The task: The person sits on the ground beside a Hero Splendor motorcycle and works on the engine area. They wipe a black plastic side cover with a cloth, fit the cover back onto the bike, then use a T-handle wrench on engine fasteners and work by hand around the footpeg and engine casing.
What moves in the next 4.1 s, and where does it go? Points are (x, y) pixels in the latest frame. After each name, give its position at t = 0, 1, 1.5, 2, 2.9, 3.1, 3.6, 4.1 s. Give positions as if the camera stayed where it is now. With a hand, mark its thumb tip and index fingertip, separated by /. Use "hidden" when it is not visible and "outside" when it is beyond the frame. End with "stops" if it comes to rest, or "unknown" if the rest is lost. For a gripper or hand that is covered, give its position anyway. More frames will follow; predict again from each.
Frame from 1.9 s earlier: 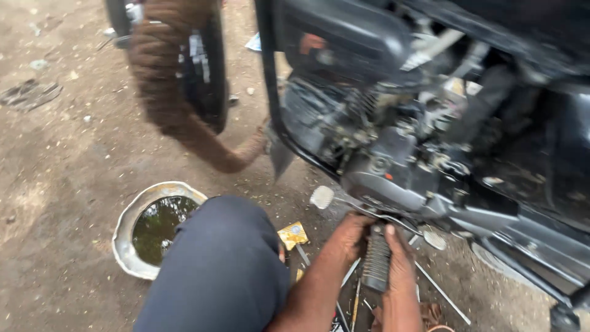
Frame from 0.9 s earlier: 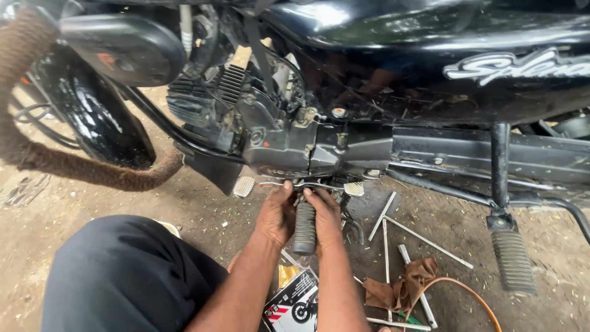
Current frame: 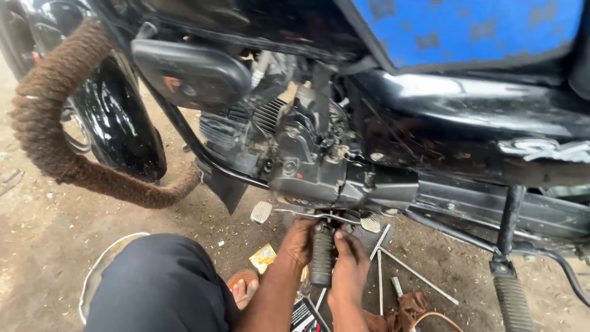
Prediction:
left hand: (320, 215)/(326, 209) (326, 220)/(323, 204) (326, 220)/(323, 204) (325, 220)/(322, 204) (325, 219)/(322, 202) (325, 218)/(322, 203) (324, 222)/(321, 205) (316, 223)/(313, 207)
right hand: (339, 235)/(338, 233) (339, 243)/(339, 241) (337, 241)/(336, 242) (337, 242)/(336, 241) (336, 241)/(335, 241) (337, 240)/(335, 242) (397, 299)/(394, 298) outside/(326, 322)

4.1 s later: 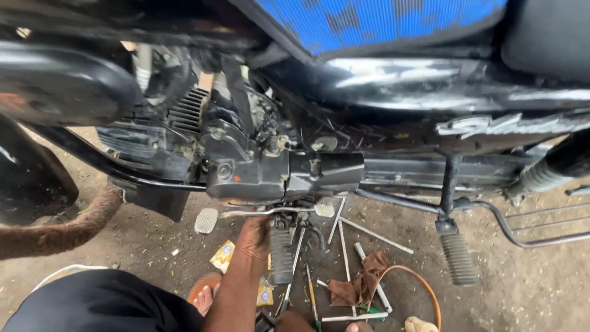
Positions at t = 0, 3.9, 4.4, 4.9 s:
T-handle wrench with green handle: (356, 317) (355, 242) (366, 249) (369, 246)
left hand: (272, 211)/(267, 194) (352, 232)/(355, 235) (346, 231)/(350, 235) (346, 229)/(352, 232)

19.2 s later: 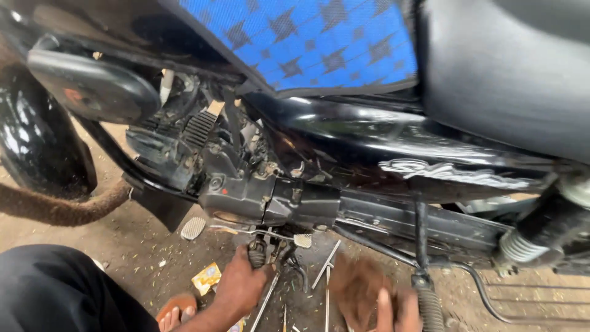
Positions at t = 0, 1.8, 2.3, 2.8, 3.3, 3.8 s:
brown cloth rag: hidden hidden (214, 205) (299, 228) (310, 304) (345, 244)
left hand: (272, 265)/(248, 255) (261, 247)/(248, 245) (228, 240)/(232, 248) unknown

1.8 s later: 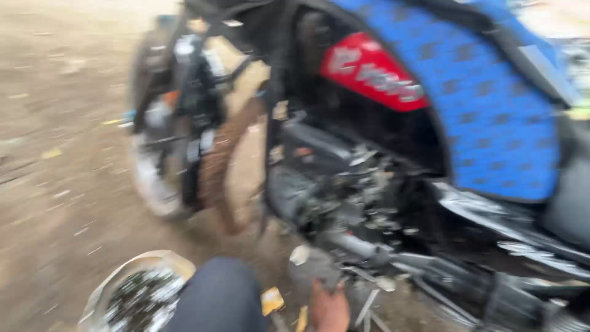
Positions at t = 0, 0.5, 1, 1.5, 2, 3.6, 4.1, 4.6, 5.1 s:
brown cloth rag: hidden (333, 240) (393, 269) (498, 305) (443, 285) (336, 306) (356, 313) (379, 321) (408, 313)
left hand: (343, 279)/(323, 277) (281, 270)/(278, 278) unknown

